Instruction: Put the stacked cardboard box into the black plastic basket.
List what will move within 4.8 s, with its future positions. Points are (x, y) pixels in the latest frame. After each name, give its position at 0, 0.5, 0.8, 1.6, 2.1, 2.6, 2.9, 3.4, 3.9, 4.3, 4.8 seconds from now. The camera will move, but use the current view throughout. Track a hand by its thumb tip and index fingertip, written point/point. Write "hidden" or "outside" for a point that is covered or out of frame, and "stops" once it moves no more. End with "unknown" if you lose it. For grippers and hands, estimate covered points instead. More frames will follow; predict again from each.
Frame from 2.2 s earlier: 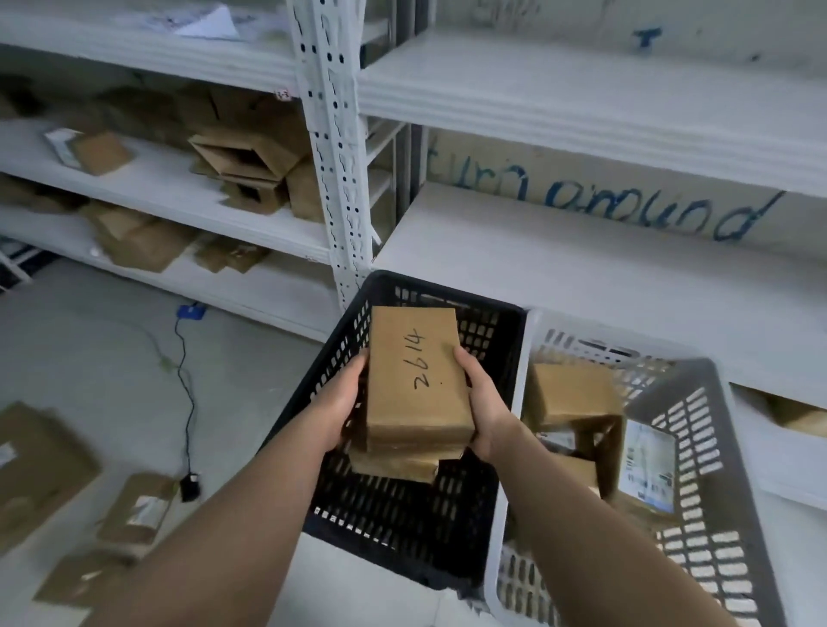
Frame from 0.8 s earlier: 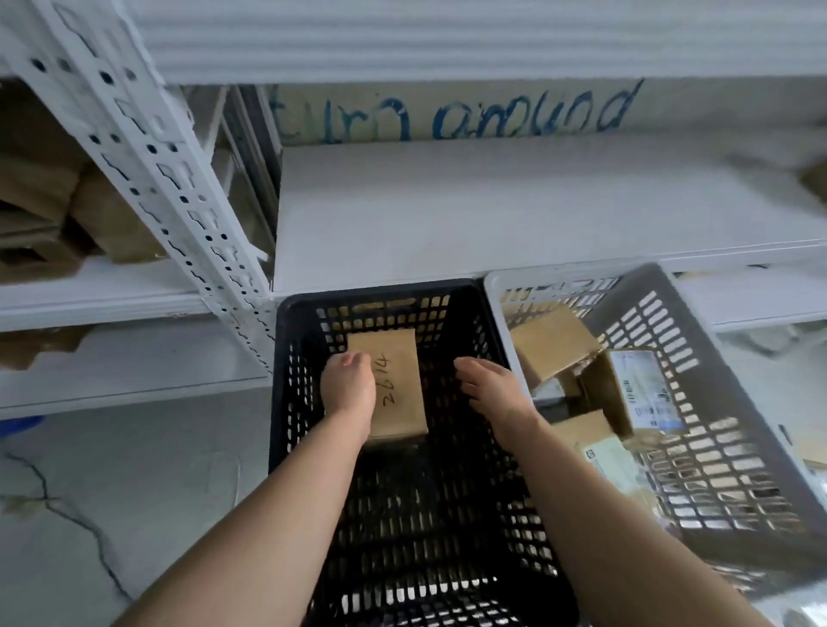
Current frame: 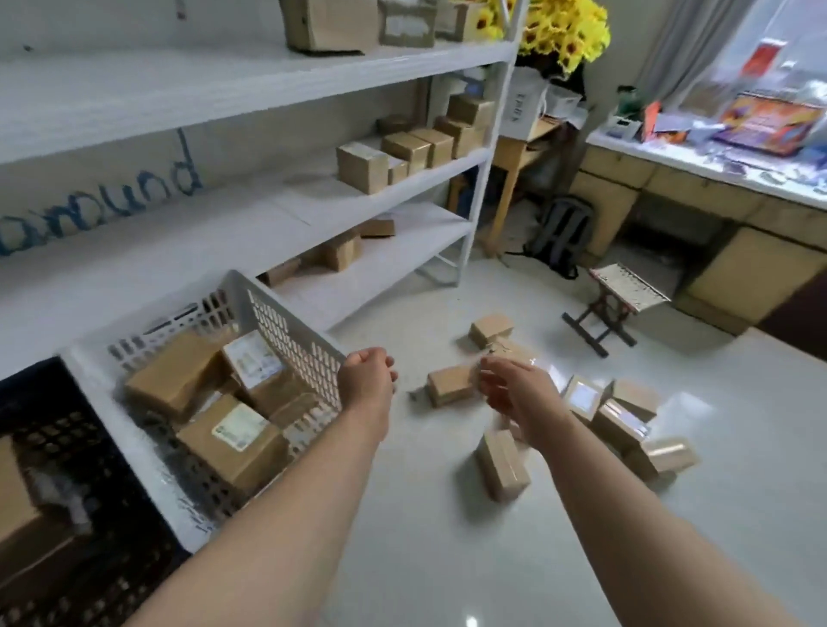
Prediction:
cardboard box marked 2615: (581, 398) (581, 398) (581, 398) (581, 398) (590, 398) (574, 388) (579, 392) (584, 391) (599, 398) stops
left hand: (380, 354)/(387, 355) (623, 369)/(634, 375) (651, 339)/(662, 342) (614, 359)/(620, 362) (579, 398)/(575, 393) (569, 399)/(562, 399) (562, 399)/(557, 388) (568, 389)/(556, 387) (584, 387)/(586, 391) (605, 412)/(608, 415) (613, 394)/(613, 385)
right hand: (487, 366)/(477, 366) (717, 407)/(710, 410) (749, 375)/(739, 379) (664, 388)/(662, 386) (602, 415)/(596, 413) (594, 404)/(588, 400) (592, 413)/(583, 405) (589, 412)/(579, 405) (633, 410)/(626, 401) (656, 431)/(645, 427) (653, 421)/(649, 411)

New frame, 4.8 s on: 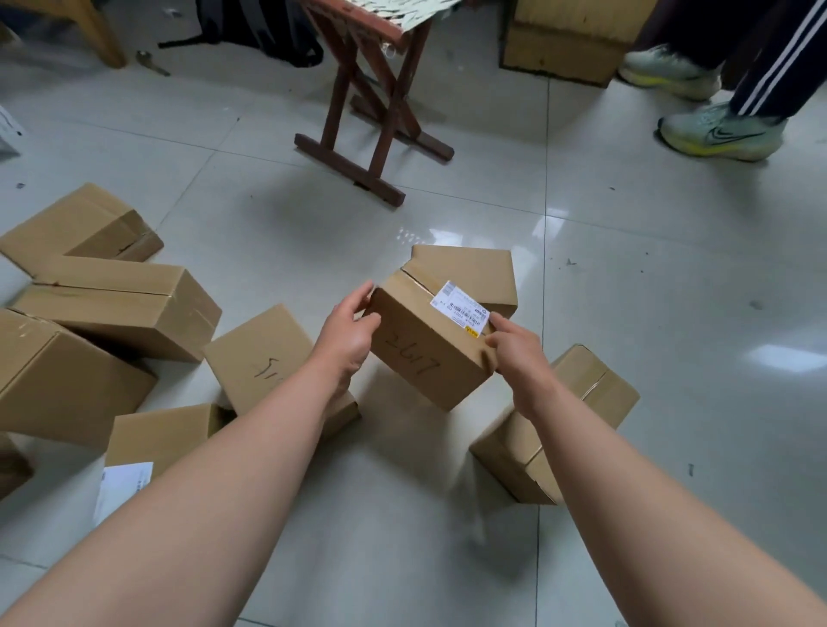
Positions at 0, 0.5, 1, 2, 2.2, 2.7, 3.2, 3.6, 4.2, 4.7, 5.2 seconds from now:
cardboard box marked 2617: (433, 336) (292, 327) (278, 348) hidden hidden hidden hidden hidden hidden hidden hidden
left hand: (371, 312)/(370, 280) (210, 285)/(201, 244) (224, 337)/(246, 361) unknown
right hand: (492, 344)/(479, 313) (344, 301)/(342, 339) (339, 316)/(316, 358) unknown

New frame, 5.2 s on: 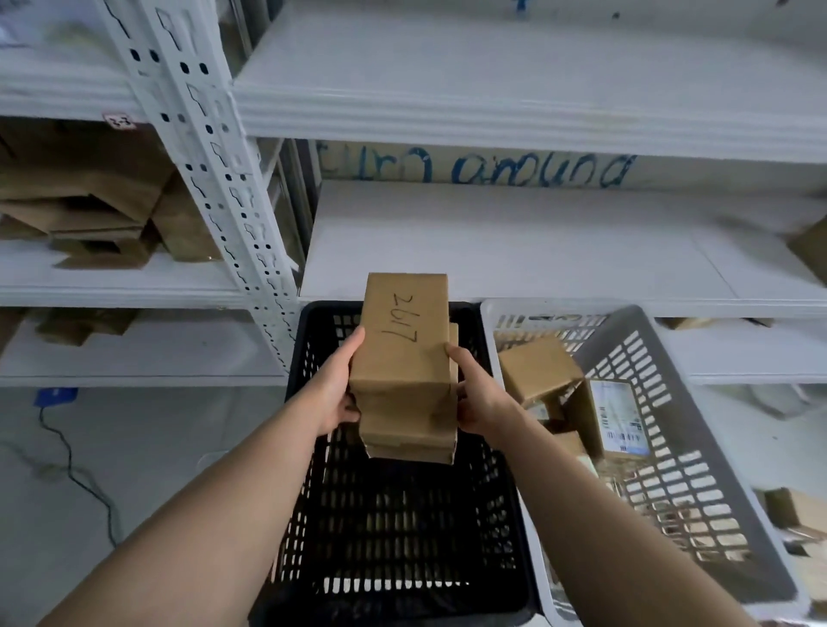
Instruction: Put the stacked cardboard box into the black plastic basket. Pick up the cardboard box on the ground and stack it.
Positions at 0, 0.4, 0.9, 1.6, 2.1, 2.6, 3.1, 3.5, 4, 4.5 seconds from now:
cardboard box marked 2615: (408, 436) (438, 458) (420, 498) (400, 559) (371, 535) (356, 551) (371, 554) (371, 554) hidden hidden
cardboard box marked 2617: (403, 339) (421, 357) (417, 393) (443, 472) (429, 465) (405, 491) (410, 503) (410, 503) (410, 503) hidden
left hand: (366, 328)/(383, 353) (378, 348)/(395, 374) (377, 369)/(386, 395) (404, 450)/(413, 463) (403, 442)/(402, 459) (375, 477)/(369, 490) (396, 428)/(403, 436) (534, 434)/(548, 447) outside outside
right hand: (441, 342)/(432, 386) (458, 348)/(463, 389) (457, 389)/(468, 444) (460, 494)/(438, 514) (448, 472)/(423, 493) (410, 521)/(395, 517) (453, 474)/(451, 484) (614, 528)/(607, 535) outside outside

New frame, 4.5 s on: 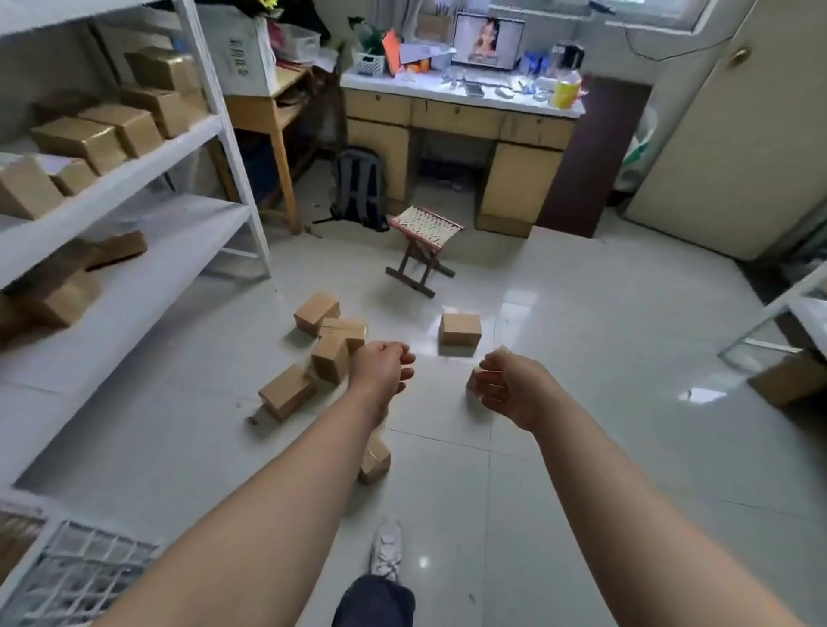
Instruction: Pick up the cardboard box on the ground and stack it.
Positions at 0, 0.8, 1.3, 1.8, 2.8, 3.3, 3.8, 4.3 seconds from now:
cardboard box marked 2616: (460, 330) (460, 330) (460, 330) (463, 322) (465, 316) (479, 312) stops
cardboard box with shipping label and handwriting: (481, 378) (481, 378) (481, 378) (481, 378) (481, 378) (493, 372) (491, 352) (485, 333)
left hand: (396, 347)/(409, 349) (472, 239)/(475, 241) (451, 289)/(451, 286) (446, 315)/(443, 316) (446, 320)/(447, 325) (471, 357)/(468, 369) (471, 337)/(474, 341) (459, 316)/(463, 331)
right hand: (484, 365)/(482, 366) (531, 253)/(525, 259) (496, 296)/(494, 303) (482, 319)/(478, 322) (485, 323)/(481, 328) (504, 340)/(506, 350) (512, 330)/(509, 345) (505, 317)/(496, 328)

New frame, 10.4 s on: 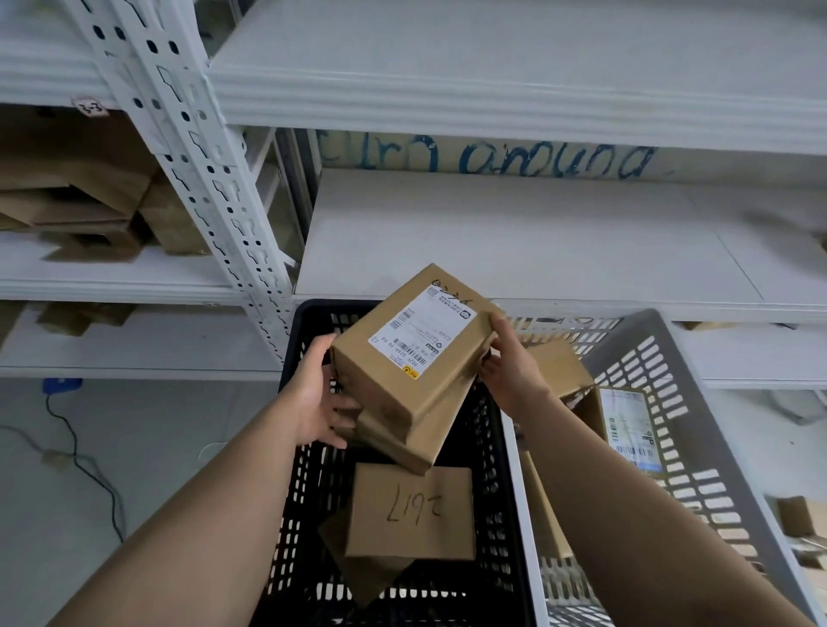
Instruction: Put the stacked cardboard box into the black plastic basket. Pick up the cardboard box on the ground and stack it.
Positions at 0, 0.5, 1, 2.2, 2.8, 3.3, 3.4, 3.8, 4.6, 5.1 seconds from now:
cardboard box marked 2616: (420, 433) (420, 439) (426, 422) (432, 420) (432, 420) hidden hidden hidden hidden hidden
cardboard box with shipping label and handwriting: (417, 344) (414, 351) (336, 367) (351, 583) (360, 616) hidden hidden hidden hidden hidden
left hand: (339, 338)/(359, 370) (356, 328)/(376, 362) (294, 365)/(300, 378) (311, 552)/(314, 549) (573, 539)/(594, 567) outside outside outside outside outside
right hand: (488, 315)/(473, 336) (470, 325)/(463, 341) (395, 341)/(401, 354) (411, 554)/(412, 544) outside/(709, 614) outside outside outside outside outside

